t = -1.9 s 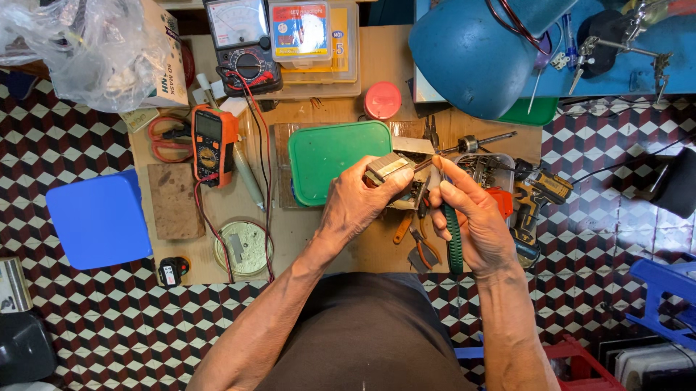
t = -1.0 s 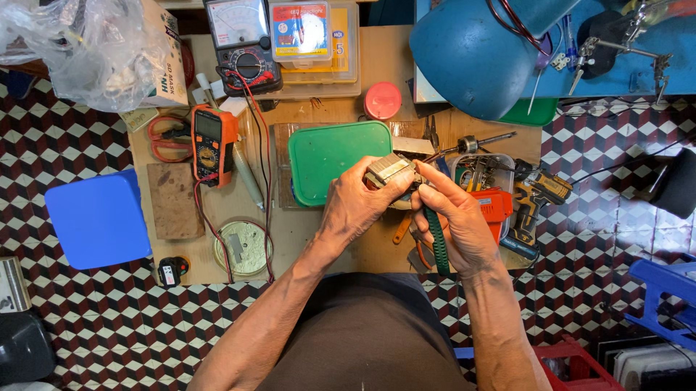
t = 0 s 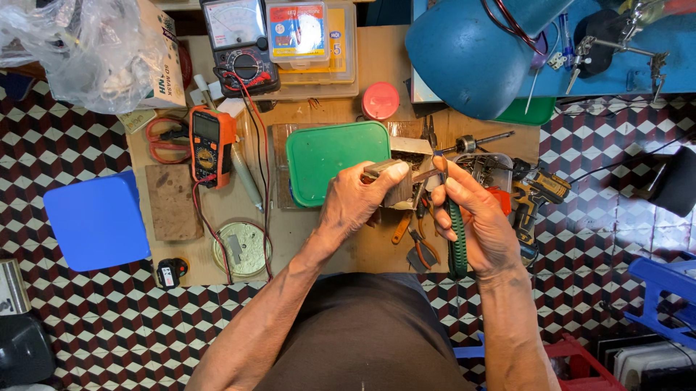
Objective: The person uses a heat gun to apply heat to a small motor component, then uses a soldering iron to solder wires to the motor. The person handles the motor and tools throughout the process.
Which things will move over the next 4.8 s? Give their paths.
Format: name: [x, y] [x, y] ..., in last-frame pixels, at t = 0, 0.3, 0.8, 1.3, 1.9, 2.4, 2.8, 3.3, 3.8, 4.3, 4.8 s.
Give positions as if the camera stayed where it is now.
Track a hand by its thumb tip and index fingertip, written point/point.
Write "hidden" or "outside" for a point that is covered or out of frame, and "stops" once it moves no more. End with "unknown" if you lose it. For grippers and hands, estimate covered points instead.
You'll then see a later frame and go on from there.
small transformer with copper coil and prongs: [393, 180] [393, 181] [387, 179] [392, 175] [383, 170] [387, 171] [384, 167] [383, 159] [382, 149] [385, 149] [379, 153]
green-handled utility knife: [454, 220] [458, 226] [499, 221] [472, 245] [440, 231] [438, 220] [452, 229] [440, 225] [436, 215] [434, 212] [452, 204]
left hand: [401, 168]/[391, 182] [389, 155]/[395, 192] [390, 149]/[396, 184] [391, 148]/[402, 167] [371, 159]/[391, 160] [387, 167]/[395, 165] [394, 173]/[391, 158] [402, 181]/[386, 152] [400, 174]/[383, 138] stops
right hand: [458, 181]/[438, 160] [455, 193]/[441, 168] [486, 182]/[479, 158] [458, 212]/[444, 205] [424, 189]/[419, 176] [422, 182]/[415, 185] [460, 185]/[435, 178] [435, 187]/[418, 164] [428, 172]/[408, 151] [427, 170]/[408, 151] [450, 160]/[424, 143]

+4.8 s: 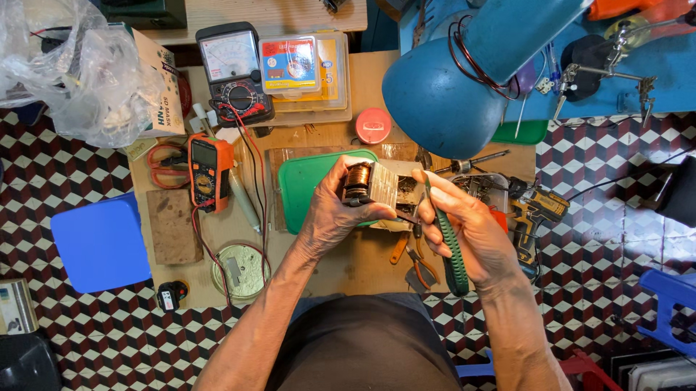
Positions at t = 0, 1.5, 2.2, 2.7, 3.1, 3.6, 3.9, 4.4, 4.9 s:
green-handled utility knife: [446, 234] [443, 238] [431, 249] [459, 243] [442, 253] [440, 251] [446, 247] [441, 252] [437, 250]
left hand: [393, 212]/[376, 169] [387, 206]/[371, 172] [362, 185]/[378, 179] [365, 194]/[369, 169] [375, 200]/[373, 171] [373, 196]/[374, 171] [363, 186]/[376, 171] stops
right hand: [442, 192]/[417, 172] [429, 205]/[411, 184] [417, 216]/[400, 194] [457, 207]/[432, 188] [438, 202]/[401, 195] [434, 200]/[401, 195] [429, 209]/[404, 193] [418, 220]/[402, 193] [415, 218]/[401, 194]

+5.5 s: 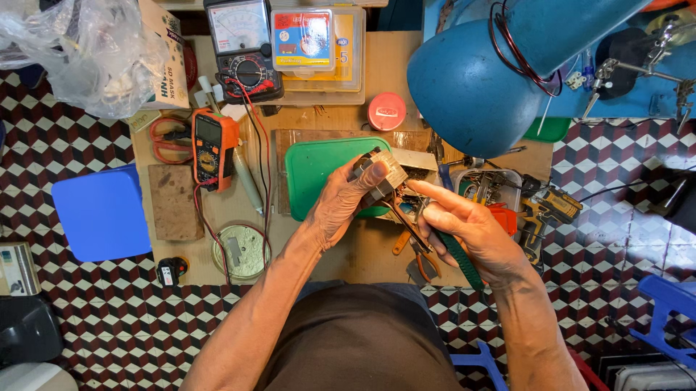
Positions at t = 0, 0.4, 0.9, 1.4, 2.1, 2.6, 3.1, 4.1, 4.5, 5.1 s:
green-handled utility knife: [448, 241] [448, 242] [448, 241] [447, 239] [449, 242] [449, 242] [453, 240] [465, 235] [462, 235] [449, 231]
left hand: [377, 170]/[389, 164] [380, 172]/[391, 165] [384, 171]/[392, 167] [391, 171]/[394, 164] [404, 178]/[397, 170] [405, 177]/[396, 167] [405, 173]/[398, 168] [406, 175]/[397, 161] [407, 186]/[392, 154] [408, 195]/[388, 157]
right hand: [429, 211]/[413, 183] [425, 211]/[411, 186] [426, 208]/[412, 184] [432, 206]/[414, 185] [427, 210]/[411, 189] [428, 207]/[413, 186] [436, 204]/[416, 184] [452, 197]/[431, 180] [449, 198]/[427, 177] [434, 189]/[413, 164]

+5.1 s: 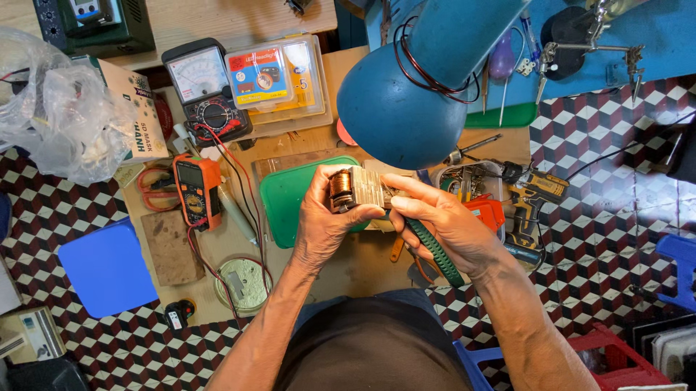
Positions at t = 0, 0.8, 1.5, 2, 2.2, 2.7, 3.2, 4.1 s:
green-handled utility knife: [425, 239] [424, 238] [443, 227] [427, 231] [421, 230] [416, 226] [414, 224] [435, 218]
left hand: [378, 211]/[356, 176] [379, 211]/[355, 176] [369, 206]/[351, 176] [326, 163]/[358, 171] [324, 157]/[359, 165] [323, 151]/[355, 157] [321, 153]/[353, 160] [320, 160]/[352, 171]
right hand: [401, 201]/[383, 179] [398, 197]/[379, 177] [422, 190]/[402, 178] [403, 202]/[384, 178] [397, 199]/[377, 174] [392, 190]/[372, 167] [386, 192]/[370, 167] [414, 181]/[394, 162]

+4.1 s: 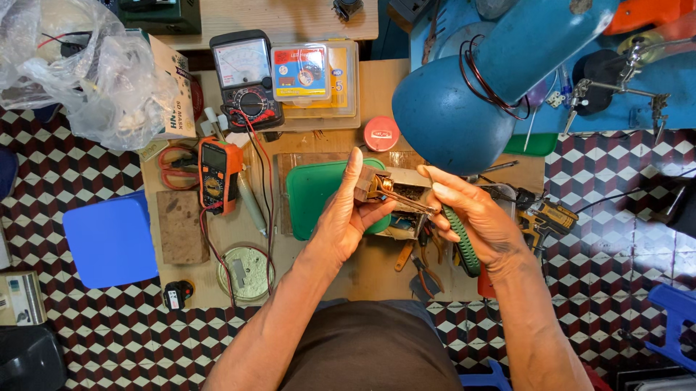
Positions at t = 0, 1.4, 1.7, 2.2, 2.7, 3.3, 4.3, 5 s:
green-handled utility knife: [456, 227] [449, 232] [452, 232] [441, 236] [431, 236] [432, 231] [436, 233] [455, 226]
left hand: [353, 155]/[378, 171] [359, 154]/[381, 168] [353, 153]/[377, 167] [356, 156]/[376, 170] [359, 152]/[380, 162] [365, 150]/[386, 159] [369, 154]/[388, 164] [370, 157]/[390, 164]
right hand: [440, 187]/[421, 168] [435, 193]/[415, 176] [444, 195]/[423, 176] [433, 201]/[414, 179] [418, 201]/[401, 176] [421, 196]/[404, 174] [425, 195]/[405, 174] [446, 185]/[425, 167]

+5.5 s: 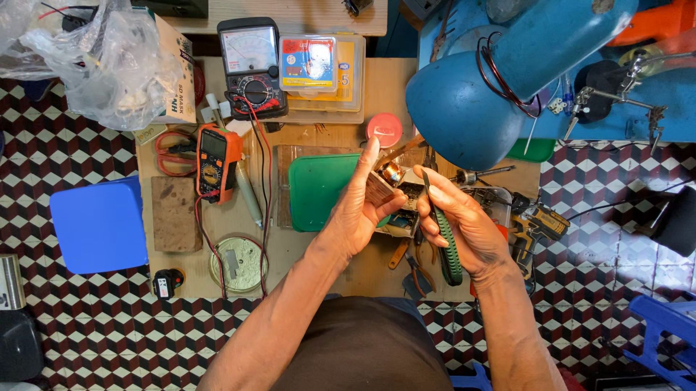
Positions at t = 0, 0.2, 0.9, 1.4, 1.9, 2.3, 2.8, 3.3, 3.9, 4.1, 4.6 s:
green-handled utility knife: [442, 228] [439, 228] [435, 229] [437, 230] [445, 230] [442, 230] [434, 226] [432, 225] [454, 221] [446, 227] [435, 227]
left hand: [370, 147]/[390, 156] [363, 139]/[395, 166] [362, 137]/[398, 167] [361, 139]/[396, 170] [364, 138]/[397, 167] stops
right hand: [437, 191]/[416, 169] [436, 192]/[418, 165] [426, 194]/[409, 168] [427, 193]/[409, 169] [441, 191]/[419, 171] [440, 193]/[422, 169] [427, 192]/[412, 163] [424, 190]/[411, 164] [454, 180]/[432, 160] [444, 191]/[425, 165] [428, 190]/[409, 166]

